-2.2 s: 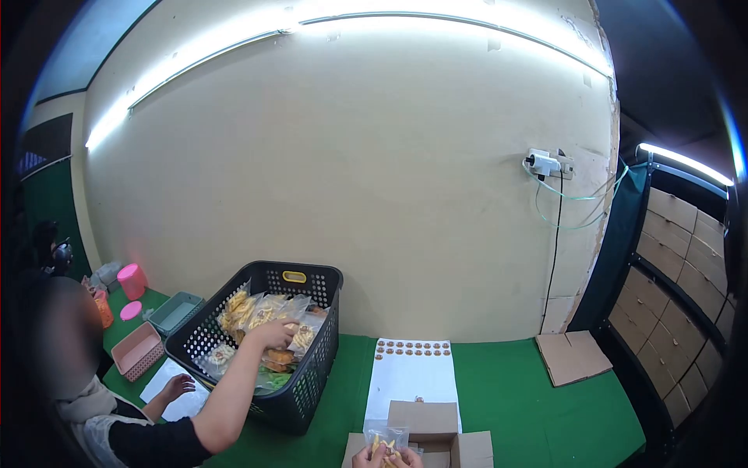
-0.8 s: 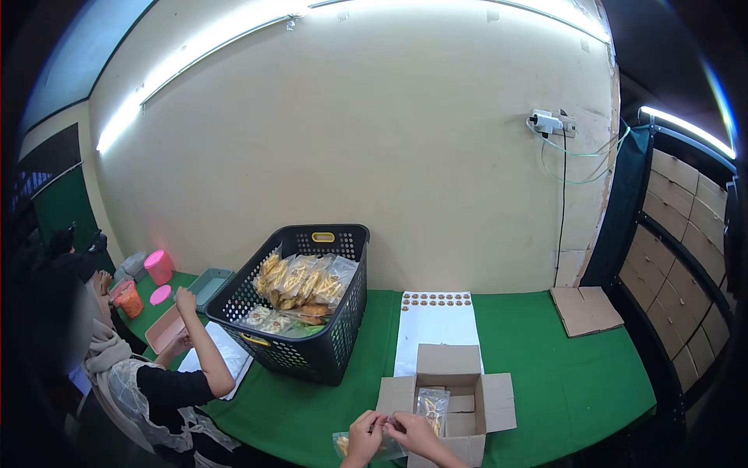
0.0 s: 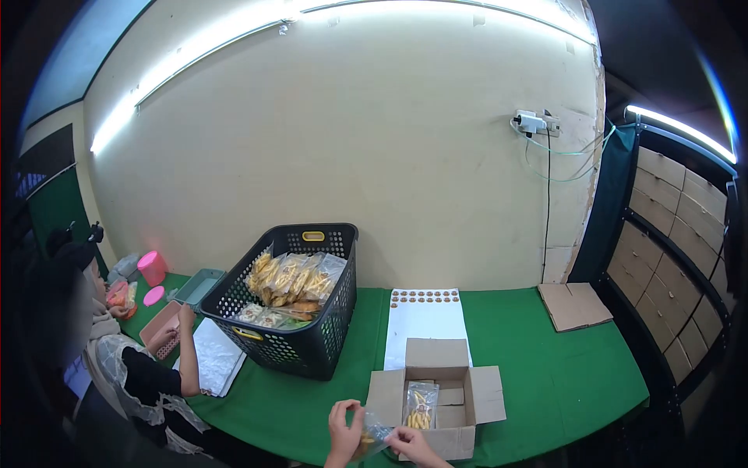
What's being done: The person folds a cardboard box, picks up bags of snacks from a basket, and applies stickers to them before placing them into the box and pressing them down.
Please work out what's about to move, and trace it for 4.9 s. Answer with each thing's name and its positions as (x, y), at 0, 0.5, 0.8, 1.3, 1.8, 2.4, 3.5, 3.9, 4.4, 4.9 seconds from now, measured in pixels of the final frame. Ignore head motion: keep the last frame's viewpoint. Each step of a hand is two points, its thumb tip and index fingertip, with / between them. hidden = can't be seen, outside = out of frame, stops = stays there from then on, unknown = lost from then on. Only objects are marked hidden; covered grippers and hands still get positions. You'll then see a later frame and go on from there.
clear bag of yellow snack sticks: (370, 436) (389, 435) (355, 441) (347, 428) (389, 418) (397, 421) (433, 408) stops
left hand: (359, 409)/(358, 409) (386, 433)/(384, 432) (369, 426)/(365, 430) (339, 405)/(339, 410) (375, 447)/(355, 422) (380, 440)/(381, 443) (428, 417)/(423, 410) (427, 419)/(420, 411) (428, 414)/(419, 408) (425, 403)/(417, 395)
right hand: (386, 439)/(390, 444) (399, 427)/(410, 423) (375, 441)/(379, 440) (359, 444)/(361, 447) (407, 419)/(395, 415) (390, 449)/(394, 460) (435, 420)/(451, 409) (432, 420)/(434, 407) (433, 416)/(436, 407) (441, 408)/(439, 402)

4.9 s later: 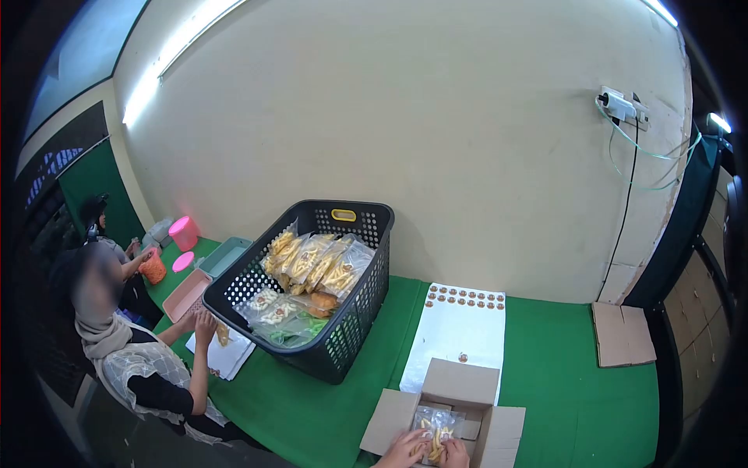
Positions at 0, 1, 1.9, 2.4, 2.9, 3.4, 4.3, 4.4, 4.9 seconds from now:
clear bag of yellow snack sticks: (347, 269) (347, 269) (342, 273) (357, 291) (449, 432) (449, 456) (459, 453) (459, 453) (468, 454)
left hand: (427, 446)/(422, 435) (262, 339)/(267, 343) (271, 345)/(276, 345) (269, 345)/(274, 344) (262, 346)/(264, 339) (442, 453)/(441, 449) (451, 453)/(450, 452) (451, 454)/(450, 452) (461, 456)/(460, 448)
right hand: (444, 452)/(446, 444) (334, 316)/(329, 316) (332, 286)/(355, 260) (372, 292)/(370, 282) (458, 445)/(461, 432) (456, 457)/(459, 445) (463, 457)/(461, 457) (465, 456)/(463, 456) (480, 442)/(481, 443)

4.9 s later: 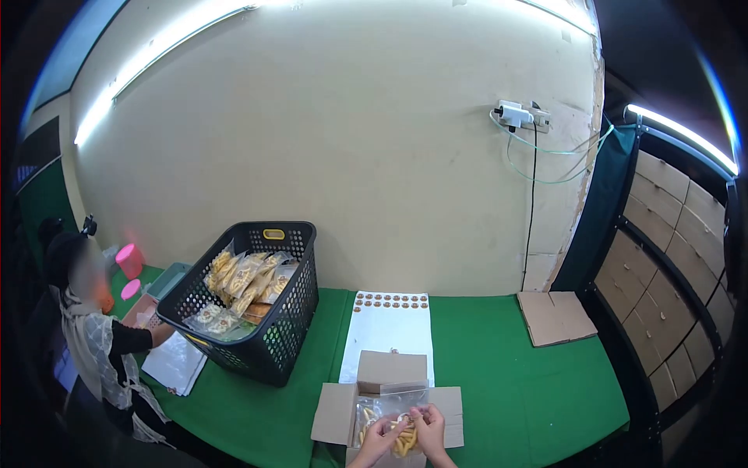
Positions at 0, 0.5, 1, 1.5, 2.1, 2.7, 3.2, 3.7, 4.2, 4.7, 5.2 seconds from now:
clear bag of yellow snack sticks: (404, 422) (394, 424) (364, 419) (348, 409) (349, 409) (335, 398) (332, 393) (330, 392) (349, 397) (344, 398) (333, 387)
left hand: (399, 426)/(398, 421) (392, 429)/(392, 423) (362, 415)/(363, 413) (343, 403)/(346, 402) (348, 408)/(349, 404) (332, 397)/(335, 397) (330, 396)/(332, 394) (327, 394)/(329, 394) (345, 398)/(348, 396) (342, 400)/(342, 400) (331, 384)/(335, 386)
right hand: (412, 411)/(414, 411) (403, 414)/(404, 414) (366, 417)/(372, 411) (351, 413)/(357, 405) (355, 405)/(358, 402) (341, 391)/(344, 392) (338, 388)/(340, 390) (330, 397)/(331, 395) (353, 400)/(353, 400) (348, 395)/(348, 396) (335, 387)/(335, 387)

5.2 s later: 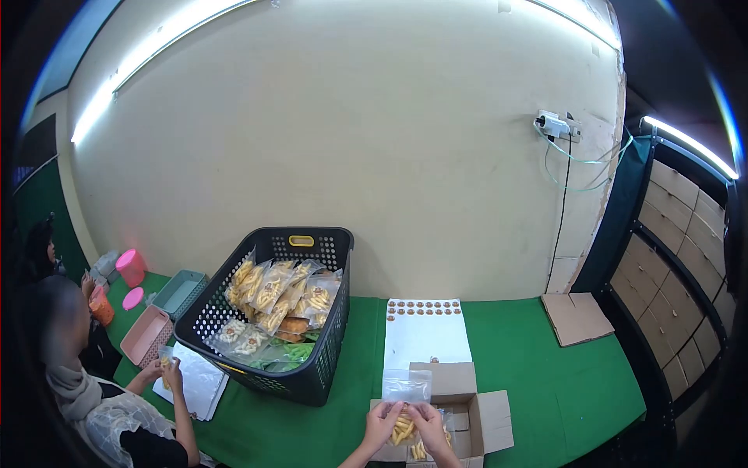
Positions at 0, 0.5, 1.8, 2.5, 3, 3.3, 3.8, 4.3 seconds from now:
clear bag of yellow snack sticks: (406, 408) (403, 410) (421, 419) (410, 435) (450, 429) (474, 429) (473, 420) (489, 418)
left hand: (399, 404)/(401, 406) (392, 395)/(395, 399) (420, 432)/(421, 419) (421, 416)/(419, 420) (451, 405)/(448, 410) (449, 434)/(448, 428) (451, 435)/(444, 424) (473, 444)/(476, 438)
right hand: (409, 408)/(407, 408) (429, 409)/(432, 398) (416, 426)/(417, 429) (426, 437)/(434, 439) (462, 443)/(460, 443) (506, 412)/(493, 408) (511, 409)/(502, 408) (490, 430)/(475, 437)

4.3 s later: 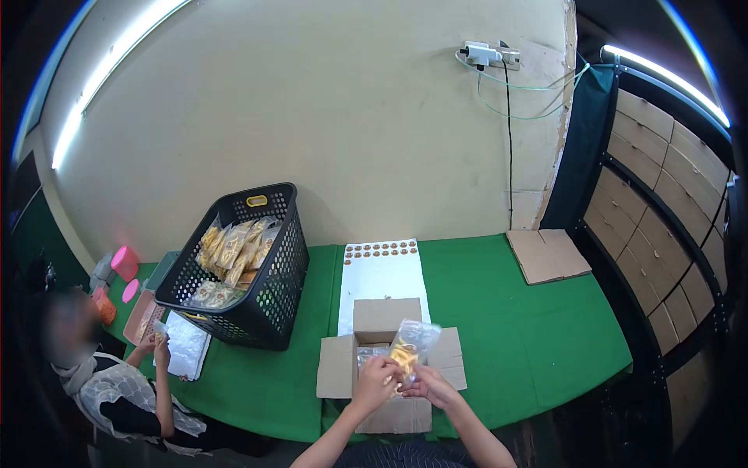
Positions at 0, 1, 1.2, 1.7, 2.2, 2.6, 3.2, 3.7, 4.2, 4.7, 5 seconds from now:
clear bag of yellow snack sticks: (410, 351) (404, 370) (404, 375) (409, 367) (404, 372) (407, 368) (407, 374) stops
clear bag of yellow snack sticks: (265, 246) (265, 246) (265, 246) (265, 246) (265, 246) (265, 246) (265, 246) (265, 246) (251, 245) (242, 213) (277, 198)
left hand: (396, 378)/(399, 371) (394, 381)/(400, 391) (397, 388)/(399, 399) (393, 382)/(386, 364) unknown
right hand: (414, 365)/(402, 372) (405, 382)/(406, 378) (410, 379)/(406, 380) (409, 366)/(424, 353) (395, 384)/(398, 364) (401, 373)/(398, 360) (362, 320)/(357, 319) (209, 255)/(207, 256) (237, 245)/(260, 253) (236, 224)/(247, 227) (252, 233)/(254, 235)

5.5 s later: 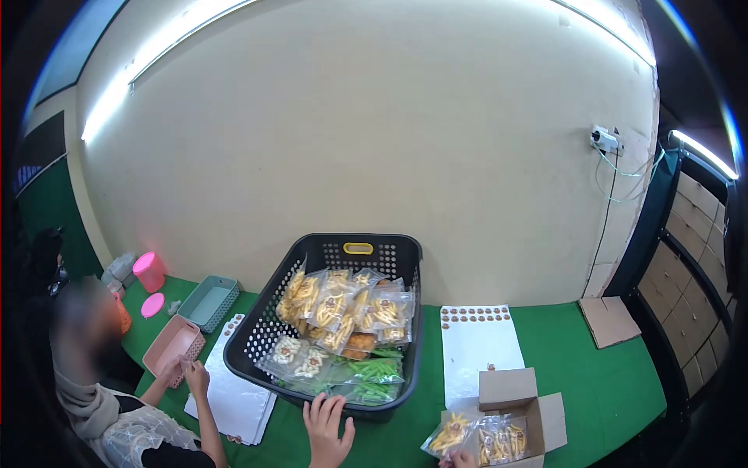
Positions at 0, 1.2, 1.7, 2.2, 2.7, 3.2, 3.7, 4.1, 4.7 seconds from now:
clear bag of yellow snack sticks: (451, 433) (554, 427) (529, 436) (495, 439) (480, 446) (489, 450) (483, 445) stops
left hand: (351, 421)/(346, 405) (561, 430)/(553, 430) (538, 440)/(530, 439) (501, 439)/(490, 445) (479, 447)/(471, 449) (496, 460)/(487, 452) (483, 448)/(478, 448) stops
right hand: (451, 453)/(442, 458) (569, 433)/(562, 423) (541, 431)/(535, 432) (504, 447)/(501, 440) (493, 454)/(489, 449) (503, 449)/(497, 451) (494, 446)/(490, 446) (505, 446)/(498, 447) (497, 444)/(490, 442)

